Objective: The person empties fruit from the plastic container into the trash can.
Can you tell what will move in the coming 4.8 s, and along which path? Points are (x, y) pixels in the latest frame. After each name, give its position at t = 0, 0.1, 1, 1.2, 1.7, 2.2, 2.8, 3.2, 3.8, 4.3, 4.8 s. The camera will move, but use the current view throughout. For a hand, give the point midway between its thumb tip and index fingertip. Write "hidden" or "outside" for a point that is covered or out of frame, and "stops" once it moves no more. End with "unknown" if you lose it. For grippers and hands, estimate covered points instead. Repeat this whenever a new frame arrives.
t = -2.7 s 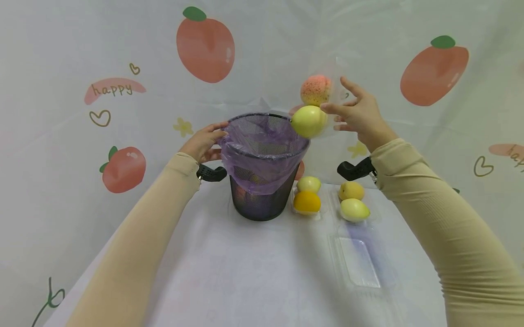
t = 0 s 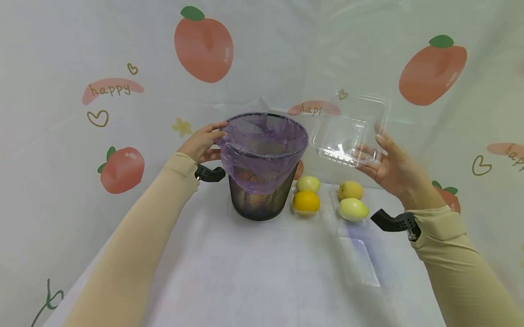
clear plastic container: (350, 132) (348, 138) (313, 240) (300, 248) (286, 252) stops
right hand: (373, 129) (372, 138) (329, 235) (317, 242) (307, 240) (307, 240) (306, 244) (305, 246) (304, 248) (305, 248) (321, 234)

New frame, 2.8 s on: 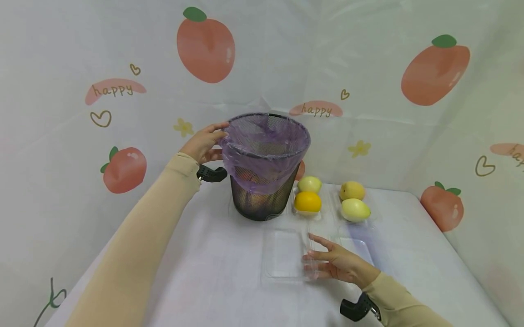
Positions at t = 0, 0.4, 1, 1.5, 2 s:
right hand: (308, 244) (306, 247) (305, 248) (306, 248) (322, 234)

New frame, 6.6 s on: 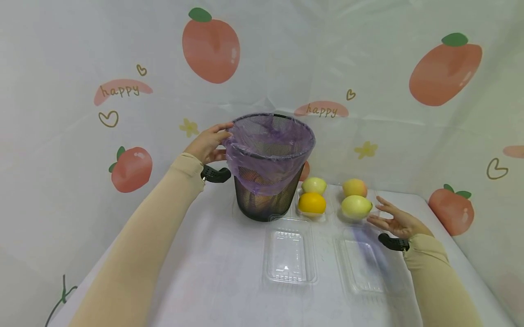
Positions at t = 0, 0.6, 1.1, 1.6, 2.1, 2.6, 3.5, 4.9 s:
clear plastic container: hidden hidden hidden (363, 177) (363, 157) (354, 131) (335, 106) hidden
yellow-pink peach: (355, 189) hidden hidden (356, 157) (355, 137) (346, 113) (324, 92) hidden
pale yellow lemon: (356, 207) hidden hidden (361, 178) (359, 159) (350, 137) (330, 116) hidden

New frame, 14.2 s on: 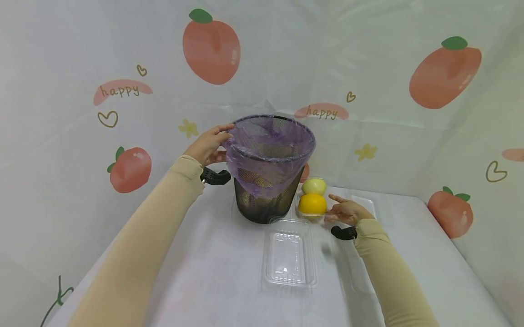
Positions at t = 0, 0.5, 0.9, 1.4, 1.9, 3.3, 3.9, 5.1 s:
clear plastic container: (313, 203) (313, 201) (316, 199) (327, 194) (340, 180) (344, 122) (332, 112) (312, 111)
orange-yellow lemon: (313, 205) (313, 202) (316, 200) (327, 195) (340, 181) (340, 126) (328, 121) (309, 125)
pale yellow-green fruit: (314, 186) (316, 185) (315, 184) (325, 178) (337, 163) (346, 101) (333, 93) (311, 96)
right hand: (330, 204) (331, 200) (337, 198) (350, 193) (364, 177) (371, 109) (350, 98) (321, 100)

